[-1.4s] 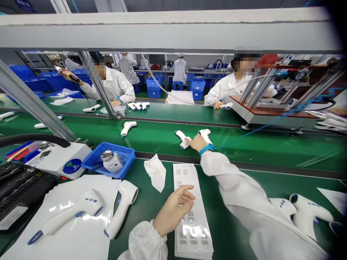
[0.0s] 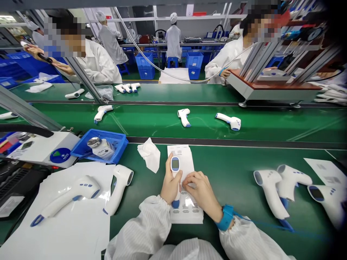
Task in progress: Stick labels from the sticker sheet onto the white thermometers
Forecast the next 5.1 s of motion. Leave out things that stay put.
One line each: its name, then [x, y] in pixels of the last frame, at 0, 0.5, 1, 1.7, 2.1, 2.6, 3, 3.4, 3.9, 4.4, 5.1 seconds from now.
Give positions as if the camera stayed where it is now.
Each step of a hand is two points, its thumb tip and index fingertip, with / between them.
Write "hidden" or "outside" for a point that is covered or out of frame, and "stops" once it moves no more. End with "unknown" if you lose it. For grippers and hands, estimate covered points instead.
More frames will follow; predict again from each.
white and blue thermometer: [175, 176] [175, 174] [174, 170] [175, 173] [175, 173] [175, 173] [174, 175] [174, 175] [174, 174] [172, 176] [168, 168]
left hand: [182, 169]/[170, 154] [181, 169]/[171, 153] [182, 168]/[172, 153] [182, 169]/[173, 153] [182, 170]/[171, 152] [181, 169]/[172, 154] [177, 166]/[173, 154] [177, 167]/[173, 155] [184, 179]/[172, 153] [172, 165]/[168, 152] [169, 163]/[165, 153]
right hand: [185, 184]/[183, 188] [194, 192]/[192, 194] [179, 195]/[177, 188] [178, 160]/[177, 160] [178, 159]/[177, 158] [178, 158]/[177, 157] [179, 158]/[177, 159] [177, 157]/[176, 159] [173, 165]/[173, 156] [179, 165]/[177, 160] [177, 163]/[180, 158]

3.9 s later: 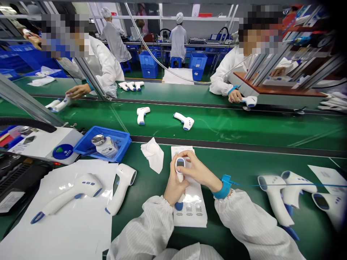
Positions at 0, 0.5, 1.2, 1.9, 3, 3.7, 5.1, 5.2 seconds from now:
white and blue thermometer: [180, 176] [184, 180] [178, 171] [171, 150] [154, 109] stops
white and blue thermometer: [249, 102] [249, 102] [249, 102] [249, 102] [161, 169] [167, 162] [186, 178] [186, 178]
left hand: [189, 181]/[177, 154] [179, 166]/[174, 153] [176, 164]/[171, 154] [174, 157]/[166, 144] [171, 163]/[159, 148] [176, 156]/[165, 143] [189, 182]/[181, 159] [189, 182]/[180, 159]
right hand: [179, 166]/[178, 157] [186, 167]/[184, 162] [186, 165]/[188, 160] [176, 159]/[175, 154] [180, 159]/[177, 156] [179, 163]/[178, 166] [185, 166]/[186, 167] [185, 165]/[186, 167]

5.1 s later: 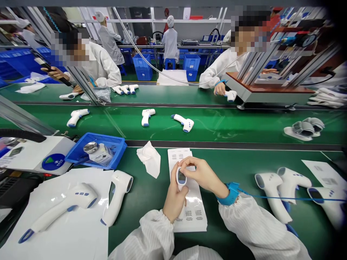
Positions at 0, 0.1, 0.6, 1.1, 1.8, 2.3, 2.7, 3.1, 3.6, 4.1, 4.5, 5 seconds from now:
white and blue thermometer: [182, 184] [182, 184] [182, 186] [181, 186] [179, 186] [167, 116] [105, 119] stops
white and blue thermometer: [184, 123] [184, 123] [184, 123] [184, 123] [184, 123] [184, 123] [144, 115] [175, 174] [178, 178] [173, 177] [175, 177] [177, 177]
left hand: [186, 186]/[178, 162] [186, 186]/[177, 162] [185, 182]/[176, 163] [181, 180]/[175, 165] [187, 191]/[174, 163] [172, 171]/[170, 157] [158, 167]/[157, 158] [182, 172]/[169, 156] [182, 169]/[167, 159] [181, 171]/[168, 160] unknown
right hand: [182, 169]/[183, 171] [182, 169]/[183, 171] [182, 169]/[183, 171] [183, 169]/[182, 171] [177, 178]/[177, 167] [172, 127]/[176, 121] [149, 123]/[154, 115] [181, 166]/[174, 154] [182, 152]/[180, 154] [185, 170]/[185, 174] [184, 172]/[184, 173] [181, 164]/[181, 166]

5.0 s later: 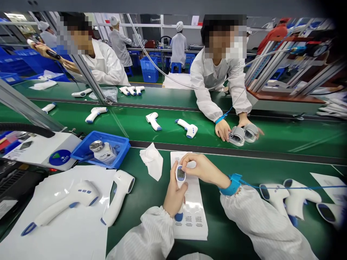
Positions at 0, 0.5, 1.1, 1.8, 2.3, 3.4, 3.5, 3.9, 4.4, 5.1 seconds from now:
white and blue thermometer: [181, 181] [180, 182] [180, 184] [170, 181] [147, 187] [196, 182] [194, 182] [193, 185] [204, 200] [199, 136]
white and blue thermometer: [188, 128] [188, 128] [188, 128] [188, 128] [182, 131] [244, 176] [244, 176] [244, 176] [244, 176] [241, 174]
right hand: [184, 168]/[184, 170] [182, 169]/[184, 170] [183, 168]/[182, 170] [170, 134]/[176, 130] [187, 137]/[190, 126] [192, 174]/[194, 175] [190, 176]/[193, 171] [190, 171]/[194, 163] [186, 170]/[182, 169] [193, 144]/[195, 136]

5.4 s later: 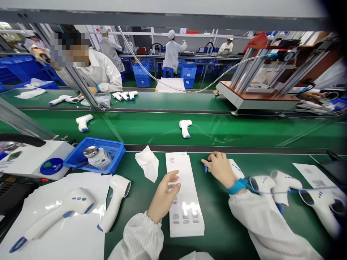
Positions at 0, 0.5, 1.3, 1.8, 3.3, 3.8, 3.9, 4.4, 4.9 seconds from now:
white and blue thermometer: [232, 169] [218, 186] [179, 191] [179, 190] hidden hidden [179, 191] stops
left hand: [179, 182]/[180, 172] [198, 191]/[187, 170] [186, 183]/[173, 167] [186, 184]/[174, 168] unknown
right hand: [204, 159]/[207, 160] [217, 192]/[220, 178] [198, 211]/[194, 213] [200, 219]/[198, 225] [181, 175]/[182, 177] [181, 174]/[182, 177] [181, 174]/[182, 177] [181, 174]/[181, 175] [180, 186]/[175, 172]

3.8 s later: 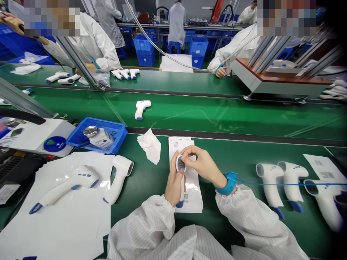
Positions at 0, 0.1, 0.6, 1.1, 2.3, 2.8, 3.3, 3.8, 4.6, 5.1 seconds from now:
white and blue thermometer: hidden [181, 174] [181, 174] [181, 177] [187, 170] [198, 131] [195, 113] stops
white and blue thermometer: [271, 183] [271, 183] [271, 183] [271, 183] [271, 183] [271, 183] [273, 176] [180, 164] [179, 177] [179, 175]
right hand: [184, 158]/[184, 160] [184, 158]/[184, 160] [184, 158]/[183, 159] [182, 169]/[177, 156] [182, 159]/[182, 155] [188, 144]/[191, 137] [262, 180]/[281, 178] [179, 229]/[174, 197] [193, 196]/[188, 190] [185, 189]/[184, 193]

